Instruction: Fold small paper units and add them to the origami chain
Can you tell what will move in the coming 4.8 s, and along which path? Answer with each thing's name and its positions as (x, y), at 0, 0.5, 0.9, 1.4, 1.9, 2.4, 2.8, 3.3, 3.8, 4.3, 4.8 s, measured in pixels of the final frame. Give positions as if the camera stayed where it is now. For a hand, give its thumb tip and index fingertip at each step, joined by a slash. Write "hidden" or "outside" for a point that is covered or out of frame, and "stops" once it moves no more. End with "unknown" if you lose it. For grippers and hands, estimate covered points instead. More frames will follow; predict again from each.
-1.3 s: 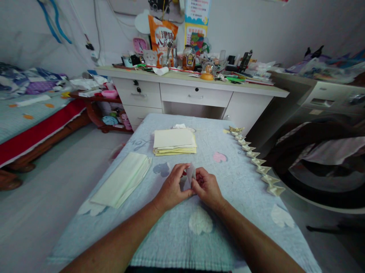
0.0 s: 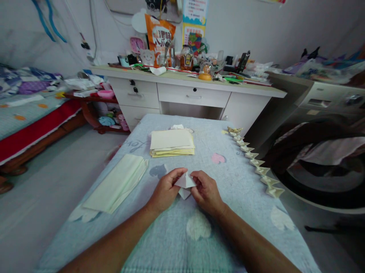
small folded white paper: (185, 184) (188, 187) (190, 188) (189, 191) (188, 191) (189, 191) (189, 189) (191, 187) (189, 185) (188, 184) (189, 192)
left hand: (184, 182)/(189, 171) (187, 186)/(187, 176) (184, 182)/(187, 172) (186, 178)/(188, 180) (184, 176)/(184, 181) (184, 175)/(184, 181) (184, 175)/(184, 173) (190, 185)/(189, 177) (187, 182)/(189, 174) (186, 179)/(187, 173) (188, 185)/(192, 177)
right hand: (195, 188)/(189, 178) (195, 187)/(189, 181) (195, 188)/(189, 182) (190, 188)/(190, 183) (190, 188)/(188, 187) (192, 189)/(189, 190) (193, 185)/(193, 182) (195, 180)/(196, 179) (193, 179)/(193, 176) (194, 182)/(193, 172) (195, 184)/(191, 183)

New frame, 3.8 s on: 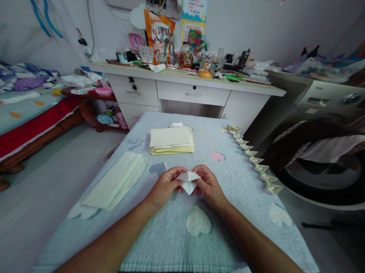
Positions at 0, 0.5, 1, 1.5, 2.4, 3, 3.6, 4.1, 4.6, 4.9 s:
small folded white paper: (189, 182) (188, 181) (189, 189) (187, 191) stops
left hand: (187, 179)/(189, 172) (185, 177)/(186, 170) (188, 182)/(191, 174) (184, 182)/(188, 183) (183, 189)/(188, 188) (185, 182)/(187, 184) (185, 183)/(188, 184) (184, 183)/(187, 184) (183, 182)/(187, 182) (184, 180)/(184, 179)
right hand: (192, 176)/(193, 173) (194, 179)/(193, 170) (194, 182)/(190, 180) (192, 180)/(191, 171) (190, 181)/(189, 181) (190, 184)/(189, 183) (190, 184)/(189, 182) (189, 184)/(189, 182) stops

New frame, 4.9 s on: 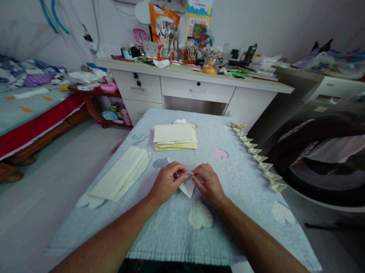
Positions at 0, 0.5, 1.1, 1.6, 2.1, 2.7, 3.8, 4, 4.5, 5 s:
small folded white paper: (188, 186) (188, 185) (188, 186) (188, 187) (190, 189) (183, 177) (187, 174) (187, 176) (186, 179) (185, 182)
left hand: (187, 175)/(187, 174) (186, 172)/(187, 175) (187, 173)/(190, 175) (188, 174)/(190, 176) (188, 177)/(191, 176) (182, 166)/(180, 168) (187, 174)/(189, 169) (189, 174)/(190, 171) (188, 172)/(187, 173) (185, 173)/(186, 174)

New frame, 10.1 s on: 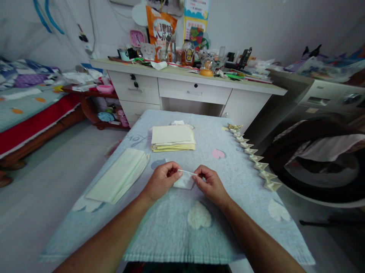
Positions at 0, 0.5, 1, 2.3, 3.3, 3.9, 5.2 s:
small folded white paper: (185, 180) (189, 187) (187, 171) (186, 178) stops
left hand: (183, 172)/(180, 174) (188, 181)/(185, 185) (185, 172)/(181, 174) (185, 173)/(182, 173) (185, 177)/(190, 170) (186, 182)/(190, 171) (185, 182)/(189, 175)

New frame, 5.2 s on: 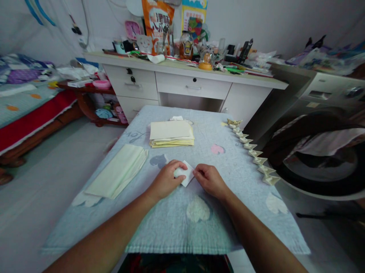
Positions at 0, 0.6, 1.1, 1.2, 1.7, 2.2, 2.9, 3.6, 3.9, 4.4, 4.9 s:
left hand: (184, 177)/(187, 170) (186, 181)/(188, 184) (188, 184)/(187, 186) (189, 184)/(188, 185) (188, 185)/(187, 186) (187, 185)/(188, 184) (188, 185)/(187, 186) (181, 175)/(187, 174) (178, 174)/(186, 168) (175, 175)/(181, 173) (176, 175)/(181, 173)
right hand: (193, 172)/(196, 179) (202, 178)/(192, 176) (202, 180)/(189, 176) (201, 180)/(188, 174) (198, 178)/(184, 170) (203, 178)/(190, 178) (203, 179)/(197, 183) (192, 184)/(185, 182) (191, 185)/(186, 182) (189, 187)/(182, 178) (188, 187)/(181, 179)

